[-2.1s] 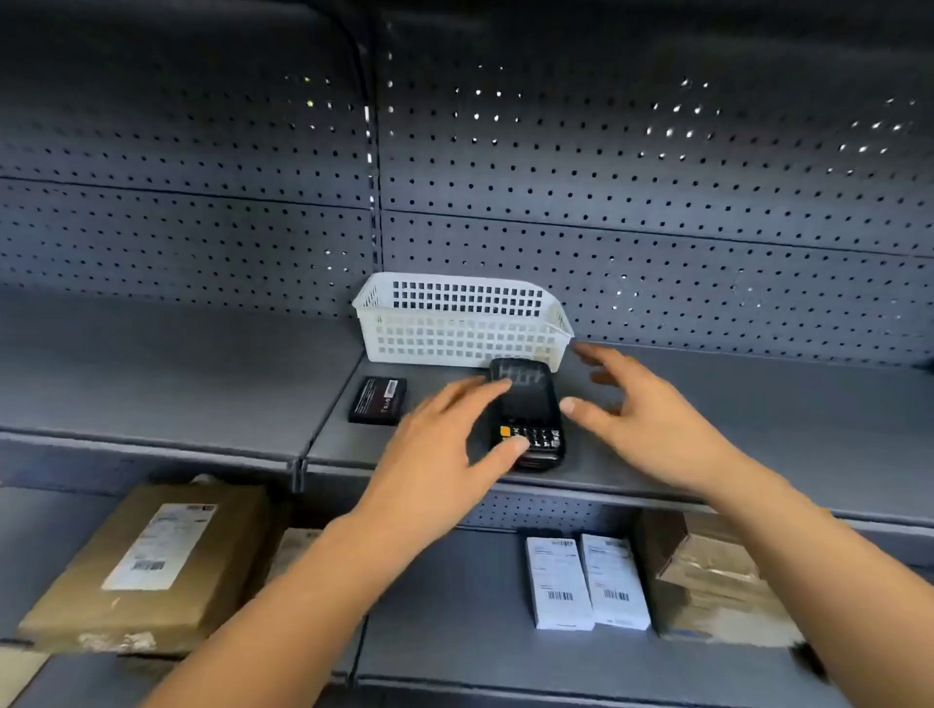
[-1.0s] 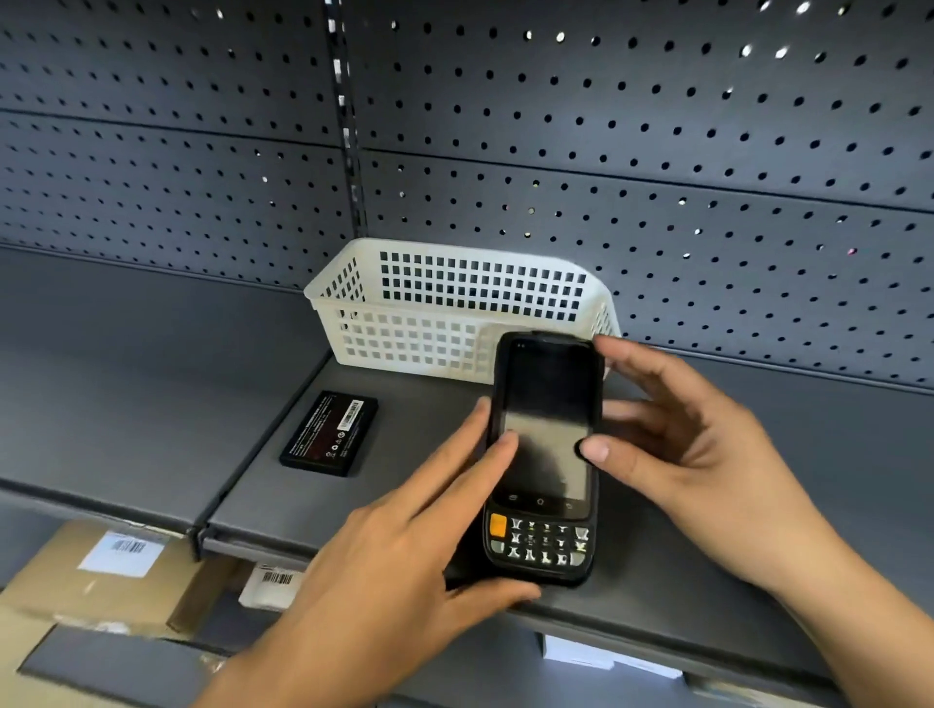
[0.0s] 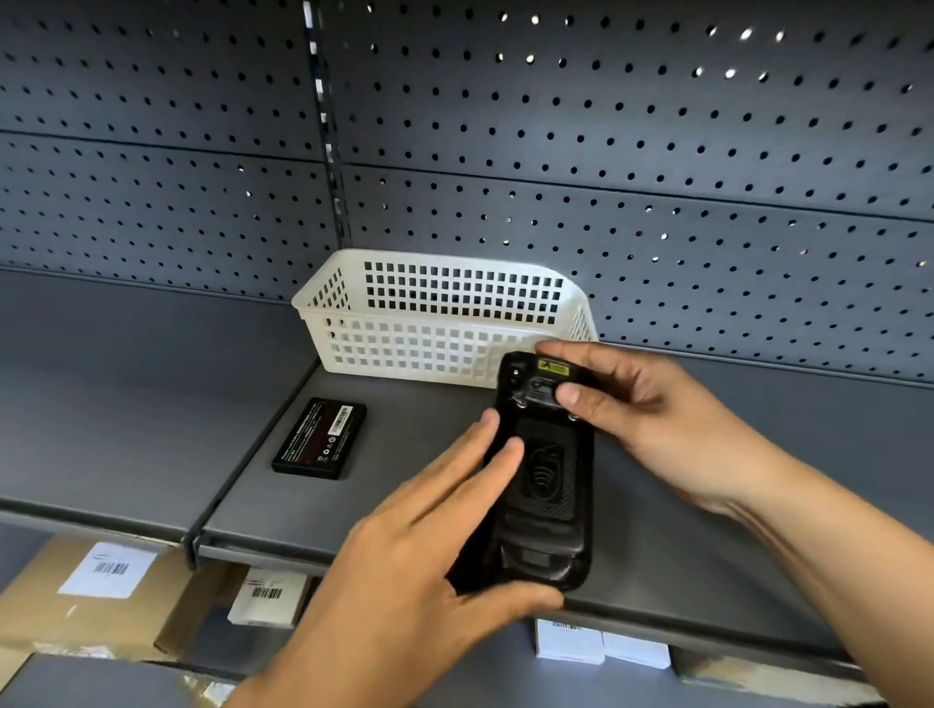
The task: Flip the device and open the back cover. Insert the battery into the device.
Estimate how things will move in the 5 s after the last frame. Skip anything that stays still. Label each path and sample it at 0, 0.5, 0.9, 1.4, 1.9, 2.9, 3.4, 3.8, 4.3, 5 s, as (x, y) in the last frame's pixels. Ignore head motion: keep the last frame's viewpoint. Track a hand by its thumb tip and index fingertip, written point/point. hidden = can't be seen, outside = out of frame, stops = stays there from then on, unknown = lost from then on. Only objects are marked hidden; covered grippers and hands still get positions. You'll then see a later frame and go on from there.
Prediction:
black handheld scanner: (537, 470) (531, 496) stops
black back cover: (541, 476) (534, 497) (531, 496) (531, 496) (531, 496) (531, 496) (534, 498) (533, 491) (597, 463) (771, 547)
left hand: (562, 604)/(524, 433) (565, 609)/(525, 478) (507, 441)/(515, 373) (499, 442)/(505, 430) (506, 434)/(509, 428) (502, 434)/(505, 425) (553, 605)/(552, 526) (549, 593)/(550, 513) (603, 561)/(600, 451) (802, 618)/(769, 551)
right hand: (561, 396)/(533, 354) (538, 426)/(513, 390) (589, 421)/(563, 386) (564, 444)/(558, 431) (560, 433)/(564, 433) (556, 432)/(559, 431) (528, 467)/(514, 434) (534, 455)/(520, 425) (645, 468)/(629, 397) (818, 546)/(765, 499)

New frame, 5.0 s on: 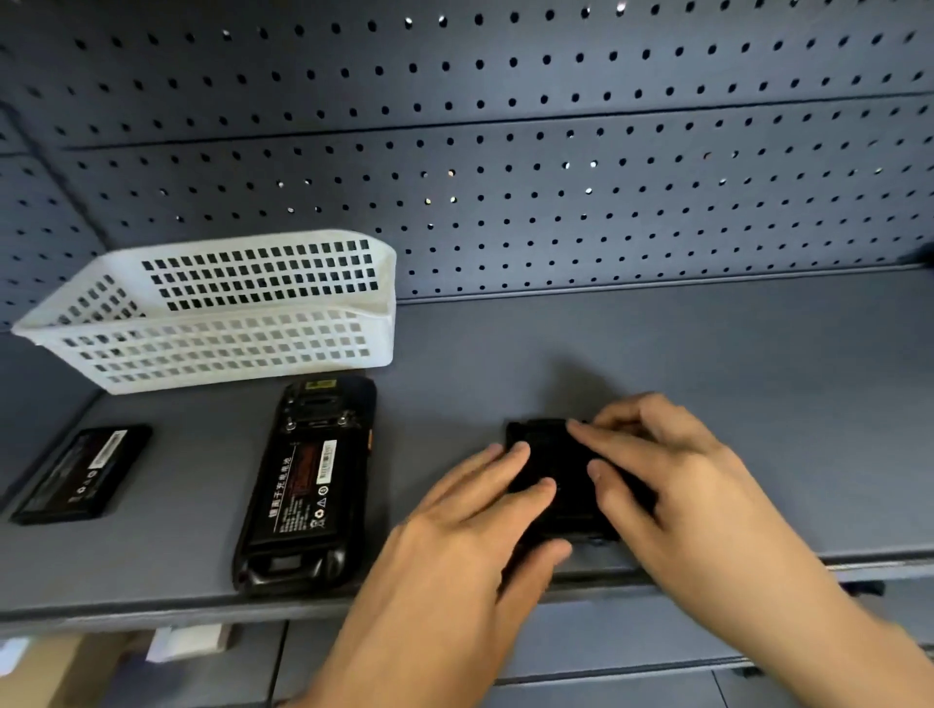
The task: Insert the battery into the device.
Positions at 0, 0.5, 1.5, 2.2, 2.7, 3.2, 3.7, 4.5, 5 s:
black back cover: (562, 479) (527, 465) stops
black battery with label: (302, 489) (302, 489) (285, 492) (274, 476) (141, 197) (250, 297) (266, 322) (263, 337) (263, 337)
left hand: (564, 549)/(554, 484) (575, 564)/(559, 454) (239, 560)/(281, 469) (242, 531)/(262, 448) (116, 228)/(124, 165) (230, 309)/(247, 289) (229, 311)/(243, 329) (9, 494)/(17, 439) (19, 496)/(16, 459)
right hand: (593, 470)/(561, 430) (591, 425)/(563, 402) (301, 546)/(284, 487) (277, 520)/(286, 460) (155, 216)/(161, 187) (253, 302)/(266, 293) (296, 319)/(290, 324) (52, 470)/(123, 434) (48, 489)/(75, 429)

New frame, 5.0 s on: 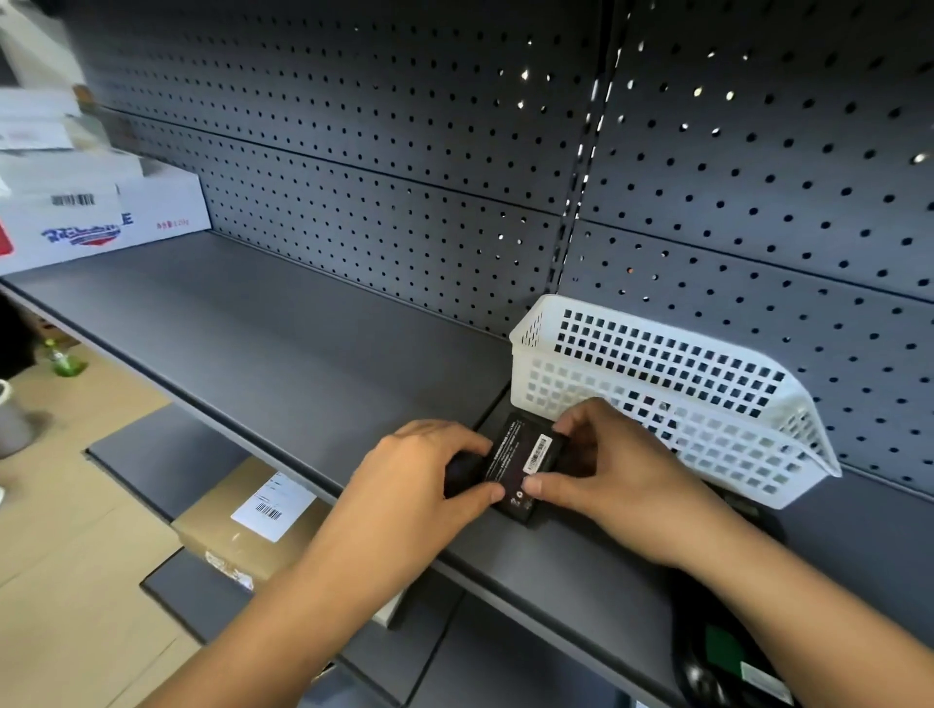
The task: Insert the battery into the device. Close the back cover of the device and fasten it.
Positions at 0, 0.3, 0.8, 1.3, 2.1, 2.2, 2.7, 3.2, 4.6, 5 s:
black battery with label: (521, 464) (545, 466) (571, 482) (701, 502) (769, 636) (768, 635) (768, 620) (759, 620) (757, 632) (757, 632)
left hand: (505, 479)/(504, 446) (503, 480)/(498, 457) (532, 436)/(535, 435) (670, 527)/(661, 452) (759, 693)/(733, 588) (768, 692)/(739, 591) (767, 676)/(749, 587) (738, 675)/(747, 597) outside outside
right hand: (521, 483)/(546, 443) (540, 495)/(561, 475) (564, 456)/(550, 443) (723, 602)/(719, 443) outside/(785, 624) outside/(783, 631) (781, 706)/(782, 623) (779, 699)/(783, 631) outside outside

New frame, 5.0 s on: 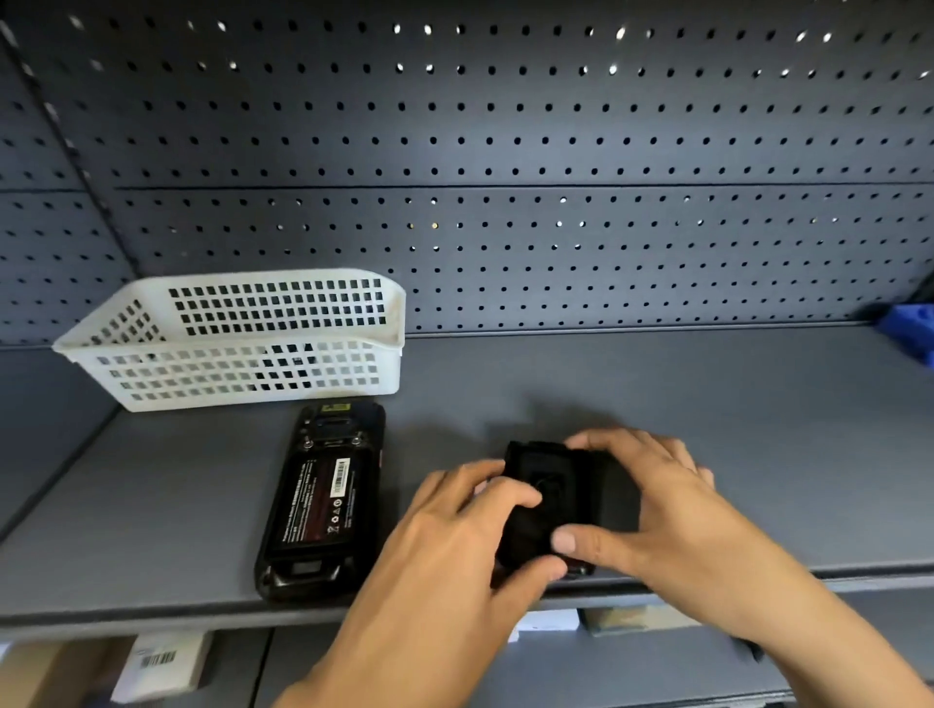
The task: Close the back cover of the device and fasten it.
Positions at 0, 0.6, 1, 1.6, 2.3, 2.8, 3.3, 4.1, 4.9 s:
black back cover: (549, 507) (407, 399) (254, 366) (323, 466) (324, 494) (321, 500) stops
left hand: (571, 574)/(552, 500) (391, 446)/(351, 376) (179, 380)/(202, 327) (286, 488)/(279, 437) (287, 521)/(283, 465) (285, 517)/(300, 452) (296, 464)/(293, 463) (297, 460)/(299, 447) (275, 485)/(318, 454)
right hand: (549, 538)/(554, 450) (454, 420)/(432, 367) (281, 360)/(285, 340) (342, 467)/(343, 430) (342, 498)/(342, 462) (340, 503)/(331, 460) (346, 470)/(349, 453) (347, 470)/(355, 446) (364, 480)/(332, 468)

